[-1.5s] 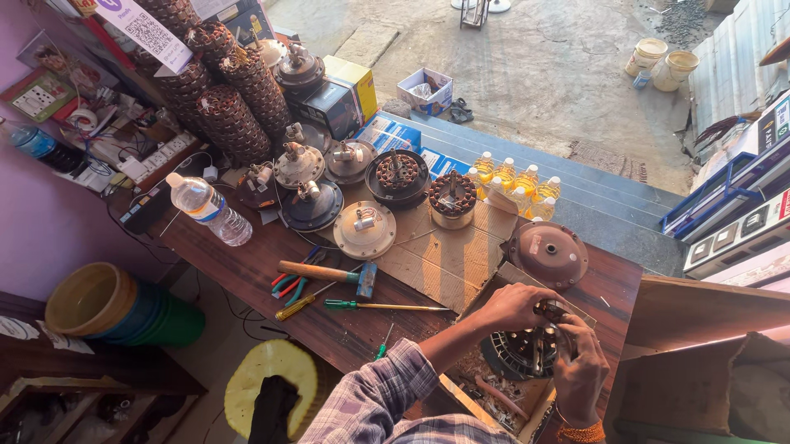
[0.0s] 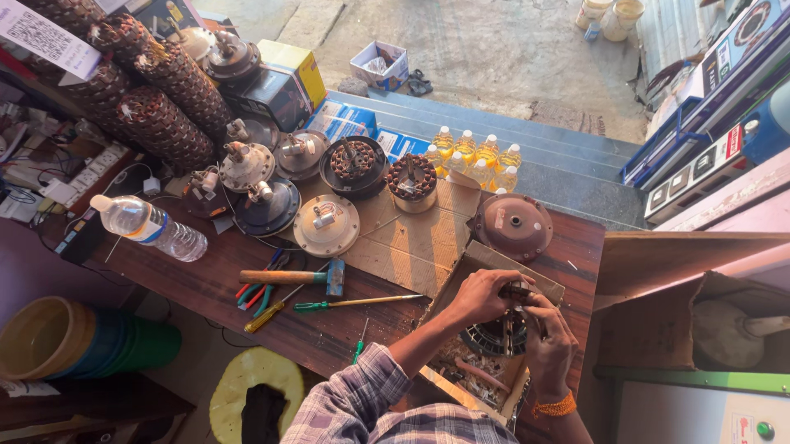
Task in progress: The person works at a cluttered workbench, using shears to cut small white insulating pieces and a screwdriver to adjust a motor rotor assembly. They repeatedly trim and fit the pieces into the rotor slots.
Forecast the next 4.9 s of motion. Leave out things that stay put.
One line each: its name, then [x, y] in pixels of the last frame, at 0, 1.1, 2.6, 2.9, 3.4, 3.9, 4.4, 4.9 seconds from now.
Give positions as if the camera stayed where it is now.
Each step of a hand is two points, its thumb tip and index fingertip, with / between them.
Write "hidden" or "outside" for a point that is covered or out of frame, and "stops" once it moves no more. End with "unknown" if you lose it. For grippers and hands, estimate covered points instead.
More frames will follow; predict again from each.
copper-wound motor rotor with shaft: [518, 294] [519, 311] [512, 314] [517, 317] [512, 328] [518, 329] [531, 320] [510, 319]
left hand: [522, 304]/[531, 280] [519, 310]/[524, 287] [509, 328]/[504, 306] [515, 331]/[512, 307] [506, 339]/[503, 318] [509, 341]/[508, 316] [528, 331]/[520, 308] [504, 330]/[504, 311]
right hand: [522, 312]/[527, 309] [521, 323]/[526, 327] [532, 335]/[543, 339] [529, 330]/[538, 331] [517, 340]/[523, 340] [524, 342]/[530, 339] [539, 334]/[542, 331] [518, 332]/[526, 328]

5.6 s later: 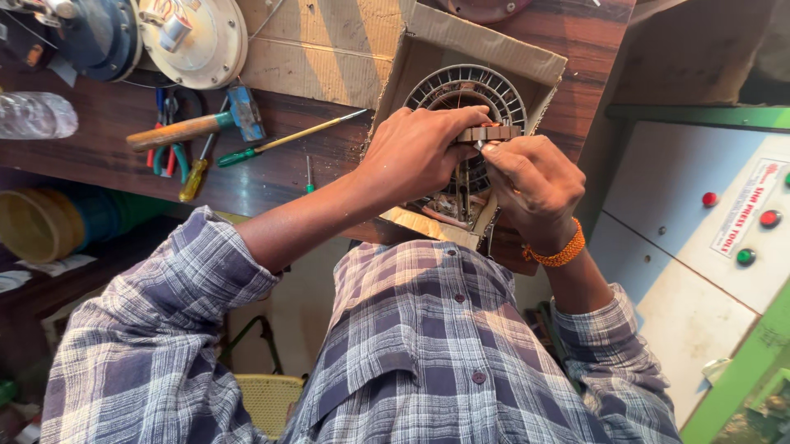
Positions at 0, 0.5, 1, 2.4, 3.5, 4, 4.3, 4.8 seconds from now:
copper-wound motor rotor with shaft: [484, 133] [527, 121] [544, 109] [494, 106] [506, 105] [498, 127] [497, 125] [491, 123]
small white insulating piece: [480, 144] [507, 137] hidden hidden hidden hidden hidden hidden
left hand: [476, 150]/[487, 119] [500, 144]/[501, 125] [506, 130]/[506, 112] [462, 138]/[496, 114] [489, 139]/[473, 112] [485, 150]/[468, 128] [486, 152]/[468, 126] [461, 164]/[438, 114]
right hand: [485, 156]/[490, 148] [508, 154]/[506, 143] [531, 147]/[522, 130] [488, 141]/[489, 134] [485, 144]/[508, 108] [484, 150]/[496, 135] [489, 152]/[502, 131] [575, 190]/[564, 182]

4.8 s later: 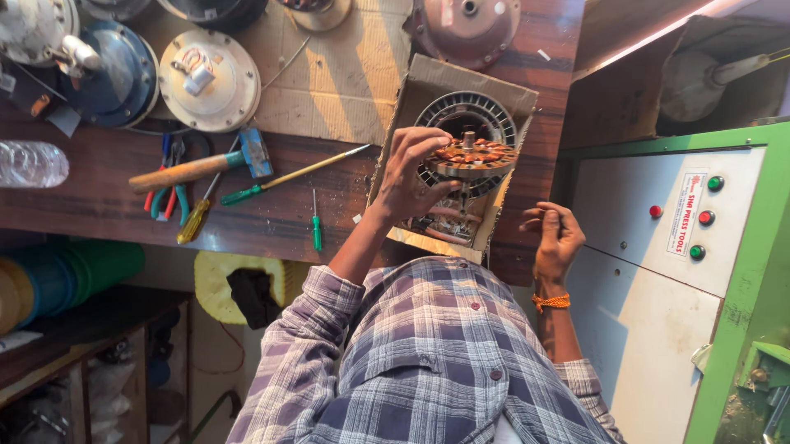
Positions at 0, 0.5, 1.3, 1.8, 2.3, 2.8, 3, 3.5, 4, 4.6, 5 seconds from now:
copper-wound motor rotor with shaft: [470, 159] [503, 185] [482, 159] [473, 148] [470, 153] [470, 153] [470, 153] [470, 153] [474, 154] [485, 152] [483, 156]
small green-handled screwdriver: [316, 224] [316, 224] [316, 224] [316, 224] [316, 224] [347, 231] [389, 253] [514, 232] [544, 183] [521, 178] [526, 193]
left hand: [459, 185]/[440, 139] [401, 199]/[375, 163] [455, 180]/[456, 146] [452, 160]/[462, 137] [311, 193]/[300, 190] [351, 234]/[343, 218] [389, 246]/[389, 230] [448, 249]/[442, 210] [453, 172]/[459, 137] [481, 166]/[494, 124] [488, 167]/[497, 132]
right hand: [551, 208]/[540, 203] [570, 212]/[554, 213] [528, 222]/[517, 224] [523, 243]/[516, 242] [522, 227]/[518, 227] [485, 235]/[473, 230] [423, 267]/[416, 246] [495, 232]/[506, 217] [527, 177]/[555, 165] [499, 169]/[514, 154] [494, 178]/[510, 172]

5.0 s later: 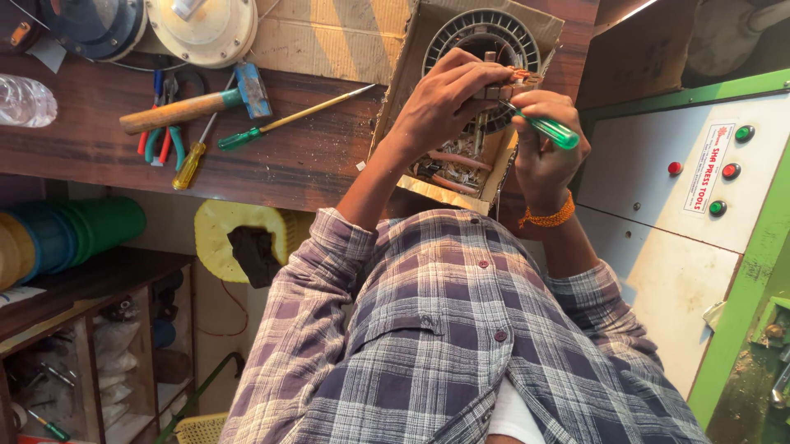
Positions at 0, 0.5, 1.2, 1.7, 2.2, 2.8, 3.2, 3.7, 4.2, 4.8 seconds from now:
copper-wound motor rotor with shaft: [500, 84] [493, 84] [490, 86] [493, 84] [487, 84] stops
small green-handled screwdriver: [544, 126] [573, 118] [534, 140] [555, 125] [541, 123] [526, 125] [533, 127] [511, 151] [524, 119] [489, 167]
left hand: [502, 105]/[515, 63] [480, 110]/[499, 63] [461, 102]/[499, 70] [472, 101]/[500, 70] [476, 101]/[485, 68] [469, 104]/[478, 69] [466, 107]/[475, 76] [450, 111]/[459, 57] [454, 116]/[462, 84] [458, 112]/[466, 79]
right hand: [509, 114]/[527, 107] [545, 115]/[562, 104] [501, 129]/[517, 123] [530, 122]/[539, 114] [522, 123]/[533, 115] [501, 124]/[513, 115] [510, 121]/[515, 120] [482, 145]/[503, 139] [511, 112]/[503, 120] [462, 160]/[486, 151]

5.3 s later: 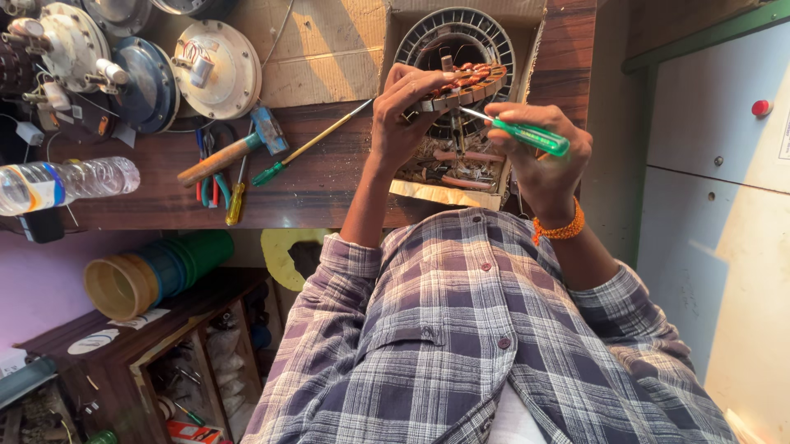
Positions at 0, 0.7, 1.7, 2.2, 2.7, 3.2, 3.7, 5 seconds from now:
copper-wound motor rotor with shaft: [460, 88] [460, 90] [463, 87] [469, 83] [474, 81] [477, 77] [471, 78] [466, 78]
small green-handled screwdriver: [521, 131] [533, 102] [516, 136] [510, 150] [512, 156] [487, 164] [602, 156] [499, 128]
left hand: [460, 102]/[457, 66] [465, 102]/[462, 70] [460, 105]/[456, 72] [461, 101]/[463, 69] [463, 102]/[475, 63] [470, 95]/[477, 61] [473, 107]/[469, 54] [460, 105]/[462, 57]
right hand: [491, 133]/[505, 116] [495, 110]/[504, 94] [487, 138]/[506, 125] [484, 139]/[497, 122] [486, 145]/[502, 126] [473, 150]/[474, 134] [576, 152]/[569, 142] [508, 143]/[508, 117]

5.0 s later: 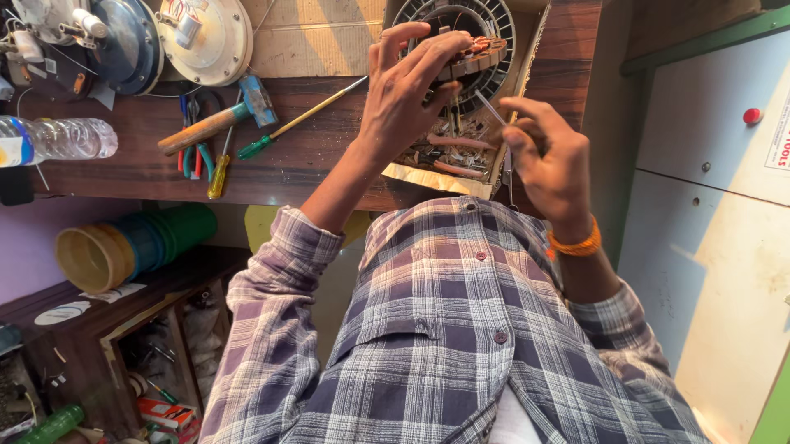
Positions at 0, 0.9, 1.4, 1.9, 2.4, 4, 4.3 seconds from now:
small green-handled screwdriver: [496, 115] [483, 116] [472, 102] [521, 85] [497, 83] hidden hidden
left hand: [458, 88]/[464, 36] [449, 76]/[464, 50] [448, 76]/[459, 53] [457, 71]/[470, 51] unknown
right hand: [505, 130]/[506, 104] [471, 125]/[473, 99] [472, 118]/[476, 94] [494, 95]/[499, 69] [520, 103]/[516, 83] [481, 82]/[487, 37] [552, 111]/[567, 91]

